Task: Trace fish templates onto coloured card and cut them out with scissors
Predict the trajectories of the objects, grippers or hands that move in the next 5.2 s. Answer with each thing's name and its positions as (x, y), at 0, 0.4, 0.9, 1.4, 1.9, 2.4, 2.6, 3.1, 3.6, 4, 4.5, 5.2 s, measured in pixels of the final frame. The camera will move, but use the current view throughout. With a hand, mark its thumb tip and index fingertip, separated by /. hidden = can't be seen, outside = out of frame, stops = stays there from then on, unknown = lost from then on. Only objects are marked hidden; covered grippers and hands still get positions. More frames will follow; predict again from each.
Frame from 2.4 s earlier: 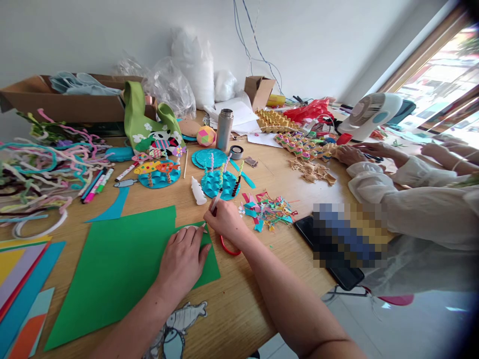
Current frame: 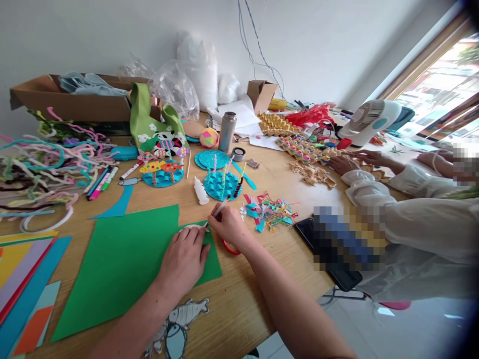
white pen with black tip: (216, 212) (217, 214) (219, 214) (219, 215) (218, 215) (226, 210) (224, 211) (210, 210) (185, 210) (185, 211) stops
right hand: (213, 219)/(211, 222) (213, 220)/(213, 222) (214, 222)/(214, 223) (214, 223)/(215, 225) (214, 223)/(215, 226) (218, 216)/(219, 220) (215, 212)/(218, 214) (196, 211)/(201, 214) (180, 216)/(181, 218) (180, 218)/(181, 220) (180, 218)/(181, 221) (179, 221)/(180, 224)

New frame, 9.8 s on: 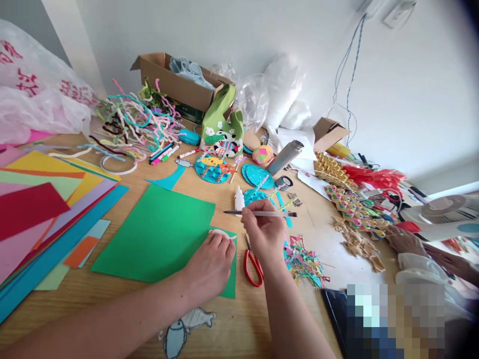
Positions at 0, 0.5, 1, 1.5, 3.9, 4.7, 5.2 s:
white pen with black tip: (260, 213) (294, 269) (240, 252) (232, 251) (235, 249) (240, 248) (243, 246)
left hand: (228, 259)/(233, 241) (214, 248)/(234, 223) (232, 236)/(233, 214) (246, 225)/(236, 219) (241, 227)/(235, 229) (223, 237)/(231, 220) (221, 234)/(230, 223)
right hand: (244, 209)/(246, 215) (279, 262)/(281, 267) (232, 252)/(232, 256) (225, 250)/(224, 253) (229, 249)/(229, 255) (234, 249)/(234, 252) (238, 246)/(238, 250)

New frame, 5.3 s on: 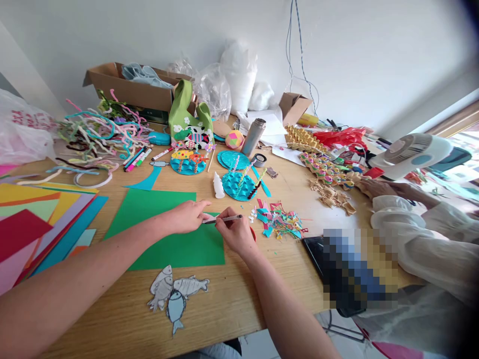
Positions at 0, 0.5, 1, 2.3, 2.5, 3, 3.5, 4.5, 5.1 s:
white pen with black tip: (223, 219) (228, 216) (231, 214) (231, 213) (233, 212) (234, 213) stops
left hand: (202, 216)/(211, 206) (198, 224)/(211, 218) (197, 229)/(216, 220) (201, 226)/(214, 223) (200, 225)/(213, 223) (202, 223)/(214, 221) (202, 225)/(214, 221) (208, 226)/(218, 222) (208, 227)/(218, 222)
right hand: (219, 220)/(219, 225) (224, 218)/(224, 222) (227, 215)/(226, 219) (227, 214)/(228, 219) (227, 215)/(228, 217) (227, 216)/(228, 218) (226, 217)/(228, 218) (228, 217)/(230, 219) (230, 217)/(232, 220)

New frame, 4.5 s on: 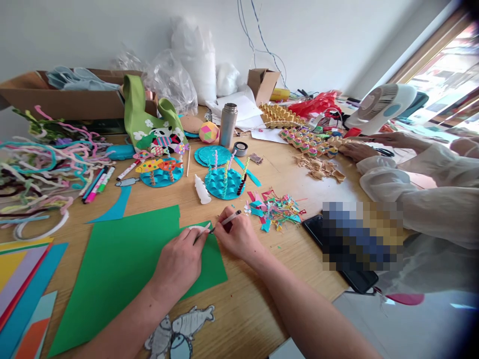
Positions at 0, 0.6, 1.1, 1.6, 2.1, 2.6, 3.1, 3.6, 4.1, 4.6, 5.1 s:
white pen with black tip: (225, 221) (227, 222) (229, 222) (237, 218) (234, 216) (230, 221) (233, 231) (229, 234) (232, 238) (241, 234) (243, 250)
small white paper fish template: (197, 229) (197, 229) (197, 229) (197, 229) (197, 229) (197, 229) (197, 229) (196, 232) (196, 233) (183, 220) (168, 189)
left hand: (198, 242)/(209, 233) (199, 243)/(209, 233) (198, 244)/(209, 234) (198, 244)/(208, 234) (194, 247)/(210, 227) (191, 252)/(209, 229) (179, 233)/(187, 217) (185, 236)/(182, 234) (185, 237)/(181, 235) (175, 225)/(165, 227) (163, 183)/(160, 181)
right hand: (219, 226)/(221, 228) (220, 225)/(223, 228) (221, 226)/(224, 228) (227, 219)/(231, 224) (230, 216)/(233, 222) (229, 216)/(232, 222) (232, 214)/(235, 220) (231, 216)/(233, 224) (229, 217)/(233, 224) (232, 216)/(235, 223) (230, 221)/(230, 226)

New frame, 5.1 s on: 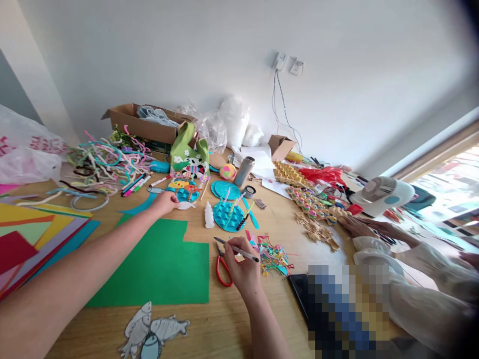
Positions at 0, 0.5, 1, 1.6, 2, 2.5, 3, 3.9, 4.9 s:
white pen with black tip: (237, 250) (258, 289) (230, 337) stops
red-handled scissors: (223, 266) (223, 266) (223, 266) (226, 260) (207, 241) (200, 246) (205, 238) (182, 199) (197, 247)
green card sheet: (149, 265) (149, 265) (149, 265) (149, 265) (149, 265) (149, 265) (149, 265) (135, 254) (124, 209)
left hand: (183, 199)/(181, 196) (178, 211)/(175, 209) (167, 250)/(167, 248) (153, 257)/(157, 253) (156, 265)/(162, 263) (155, 263)/(160, 267) (154, 263)/(159, 267) (36, 283)/outside (96, 210)/(100, 195)
right hand: (228, 245)/(227, 249) (262, 308)/(247, 294) (247, 286)/(238, 273) (236, 268)/(227, 264) (206, 245)/(209, 242) (210, 252)/(205, 247) (207, 244)/(206, 242) (161, 199)/(175, 197) (187, 239)/(198, 241)

